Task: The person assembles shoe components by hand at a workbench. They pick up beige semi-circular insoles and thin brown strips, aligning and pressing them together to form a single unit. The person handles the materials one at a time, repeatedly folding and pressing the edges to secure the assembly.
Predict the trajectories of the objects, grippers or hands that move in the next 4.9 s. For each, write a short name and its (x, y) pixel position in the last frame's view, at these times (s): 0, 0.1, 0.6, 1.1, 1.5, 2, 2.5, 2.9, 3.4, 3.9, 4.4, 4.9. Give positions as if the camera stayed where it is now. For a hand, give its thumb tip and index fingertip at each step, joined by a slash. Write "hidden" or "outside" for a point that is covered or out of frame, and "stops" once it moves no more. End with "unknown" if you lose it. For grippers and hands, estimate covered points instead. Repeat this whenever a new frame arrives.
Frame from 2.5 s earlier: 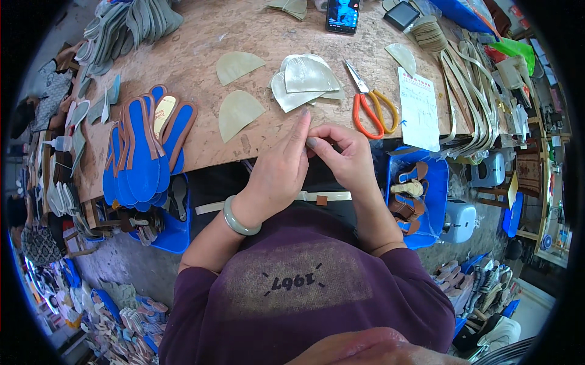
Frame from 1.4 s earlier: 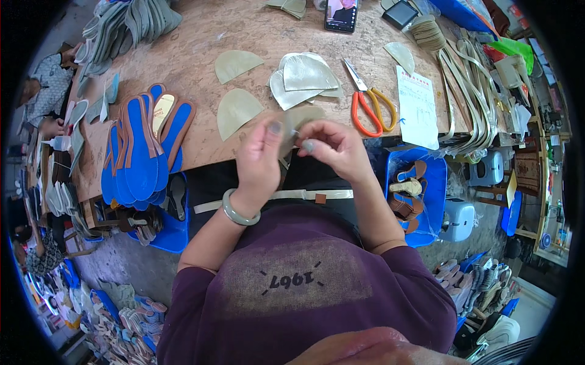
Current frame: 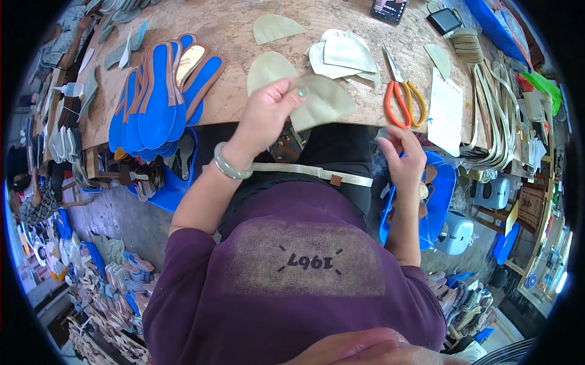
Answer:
beige semicircular piece with brown back: (321, 101) (329, 117) (274, 101) (221, 90) (225, 113) (248, 69) (279, 28) stops
beige semicircular piece with brown back: hidden hidden (284, 78) (222, 60) (243, 87) (196, 102) (223, 140) (293, 136) (325, 117) (338, 105) (340, 111) (325, 127)
left hand: (302, 90)/(314, 86) (306, 105)/(317, 101) (246, 86)/(277, 80) (184, 88)/(215, 67) (198, 98)/(238, 83) (177, 106)/(188, 95) (226, 112)/(245, 132) (244, 104)/(289, 101) (307, 117)/(314, 103) (320, 126)/(333, 107) (321, 128)/(331, 112) (314, 120)/(314, 116)
right hand: (376, 142)/(388, 129) (348, 131)/(362, 106) (295, 106)/(291, 91) (238, 84)/(213, 75) (262, 126)/(239, 118) (269, 63)/(244, 49) (254, 88)/(237, 65) (310, 119)/(303, 110) (330, 123)/(338, 113) (335, 122)/(330, 116) (335, 123)/(329, 119) (329, 128)/(327, 126)

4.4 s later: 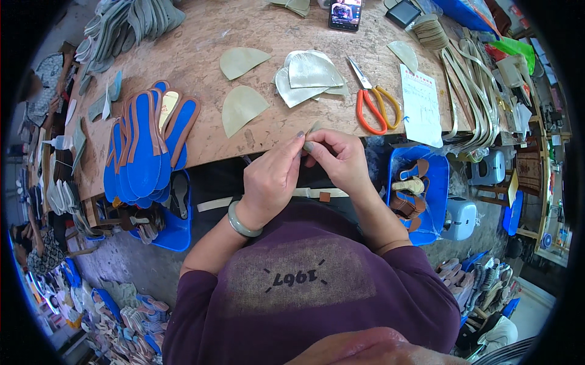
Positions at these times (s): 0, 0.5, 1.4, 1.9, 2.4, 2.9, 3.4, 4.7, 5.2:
beige semicircular piece with brown back: (309, 135) (298, 153) (306, 150) (227, 128) (241, 102) (240, 109) stops
beige semicircular piece with brown back: (313, 71) (313, 71) (313, 71) (313, 71) (313, 71) (303, 75) (309, 124) (316, 135) (294, 137)
clear plastic film: hidden hidden (306, 157) (341, 160) hidden hidden hidden hidden hidden
left hand: (296, 153)/(303, 137) (289, 147)/(289, 143) (298, 147)/(307, 136) (212, 114)/(221, 106) (231, 93)/(225, 87) (263, 109)/(270, 100) (297, 139)/(304, 119) (302, 143)/(308, 132) (285, 126)/(302, 119)
right hand: (309, 146)/(303, 143) (304, 151)/(303, 149) (305, 156)/(304, 168) (354, 162)/(354, 172) (351, 160)/(353, 158) (314, 81)/(312, 66) (307, 127)/(309, 124) (314, 146)/(311, 142) (314, 151)/(311, 147)

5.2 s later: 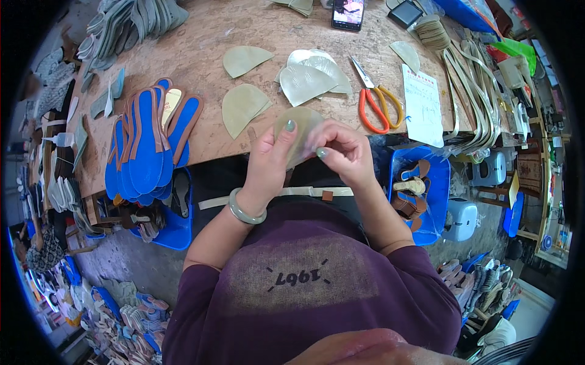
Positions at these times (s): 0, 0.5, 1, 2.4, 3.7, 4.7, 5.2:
beige semicircular piece with brown back: (297, 134) (293, 130) (295, 131) (293, 122) (303, 140) (278, 134) (277, 136)
clear plastic film: (313, 141) (323, 153) hidden hidden hidden hidden hidden
clear plastic film: hidden hidden hidden hidden (301, 148) (370, 155) hidden
left hand: (288, 124)/(305, 117) (277, 122)/(287, 116) (290, 123)/(293, 116) (295, 135)/(287, 111) (286, 130)/(294, 123) (259, 118)/(258, 117) (277, 126)/(272, 116)
right hand: (317, 149)/(313, 145) (334, 154)/(331, 164) (350, 142)/(356, 136) (305, 125)/(303, 121) (308, 140)/(301, 140) (361, 153)/(368, 157) (295, 146)/(290, 129)

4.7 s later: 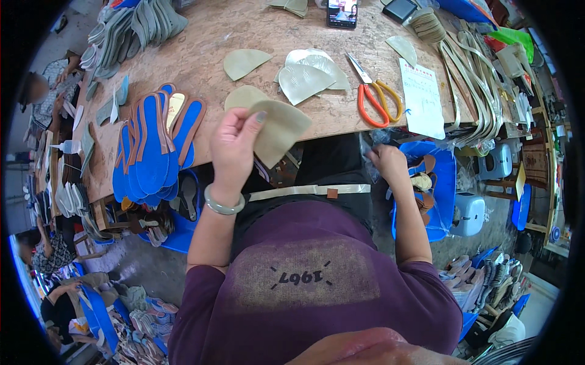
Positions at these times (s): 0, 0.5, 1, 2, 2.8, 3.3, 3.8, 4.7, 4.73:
beige semicircular piece with brown back: (279, 130) (279, 133) (278, 123) (289, 141) (287, 131) (276, 123) (280, 136) (238, 105) (237, 106)
beige semicircular piece with brown back: hidden hidden hidden (288, 141) (288, 131) (277, 126) (281, 137) (217, 152) (222, 153)
left hand: (260, 117)/(259, 116) (278, 124)/(273, 114) (271, 126)/(272, 116) (276, 134)/(280, 128) (280, 132)/(278, 124) (272, 132)/(271, 132) (276, 133)/(273, 135) (193, 161)/(193, 142) (195, 160)/(196, 141)
right hand: (364, 149)/(371, 154) (295, 142)/(291, 126) (295, 144)/(296, 120) (289, 139)/(285, 135) (290, 134)/(289, 131) (283, 139)/(283, 124) (286, 136)/(281, 129) (257, 109)/(239, 97) (257, 118)/(237, 105)

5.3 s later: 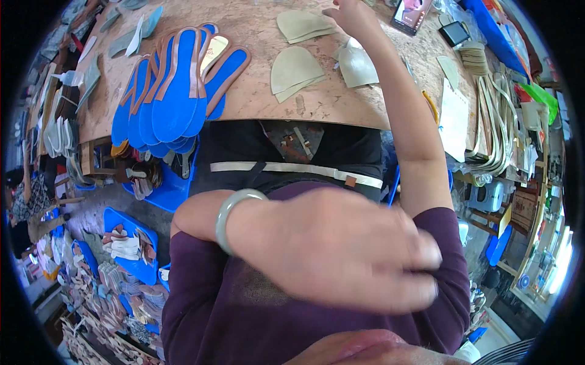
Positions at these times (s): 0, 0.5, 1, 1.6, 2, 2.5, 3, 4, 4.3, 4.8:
beige semicircular piece with brown back: (357, 67) (356, 68) (356, 91) (378, 102) (379, 102) (365, 114) (359, 103) (355, 126) (358, 118) (351, 115)
clear plastic film: hidden hidden hidden hidden hidden (376, 110) (387, 129) (401, 150) hidden hidden
left hand: (391, 284)/(417, 283) (331, 181)/(351, 165) (337, 79)/(334, 58) (348, 120)/(367, 107) (351, 122)/(371, 108) (344, 103)/(348, 104) (338, 97)/(354, 96) (340, 115)/(337, 111) (342, 103)/(344, 106) (332, 99)/(329, 104)
right hand: (319, 9)/outside (351, 87)/(354, 64) (360, 85)/(358, 73) (371, 117)/(361, 112) (373, 118)/(364, 116) (373, 129)/(370, 124) (408, 148)/(396, 140) (398, 154)/(406, 146) (370, 149)/(367, 135) (357, 141)/(365, 126)

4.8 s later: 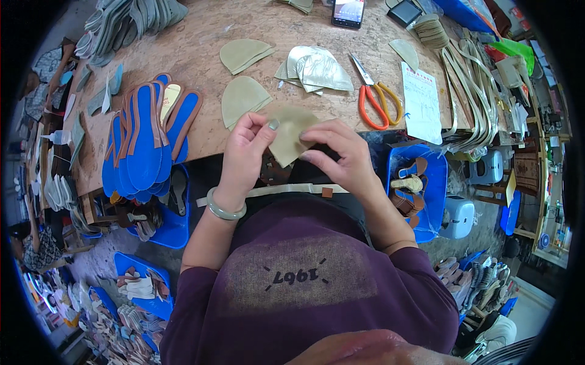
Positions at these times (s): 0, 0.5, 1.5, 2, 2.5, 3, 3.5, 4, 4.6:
beige semicircular piece with brown back: (291, 132) (306, 144) (301, 132) (307, 119) (314, 113) (320, 118) (314, 118) (302, 130) (277, 86)
beige semicircular piece with brown back: hidden (301, 144) (299, 131) hidden hidden hidden hidden (302, 134) (262, 118)
left hand: (273, 121)/(273, 126) (297, 147)/(301, 145) (295, 140)/(295, 137) (294, 133)/(297, 123) (295, 136)/(296, 125) (303, 137)/(307, 125) (305, 137)/(306, 126) (298, 137)/(298, 131) (247, 127)/(255, 118)
right hand: (306, 155)/(310, 138) (306, 153)/(314, 145) (310, 146)/(308, 137) (308, 125)/(301, 123) (307, 130)/(310, 129) (308, 132)/(312, 130) (311, 126)/(311, 127) (310, 131)/(311, 131) (306, 82)/(300, 69)

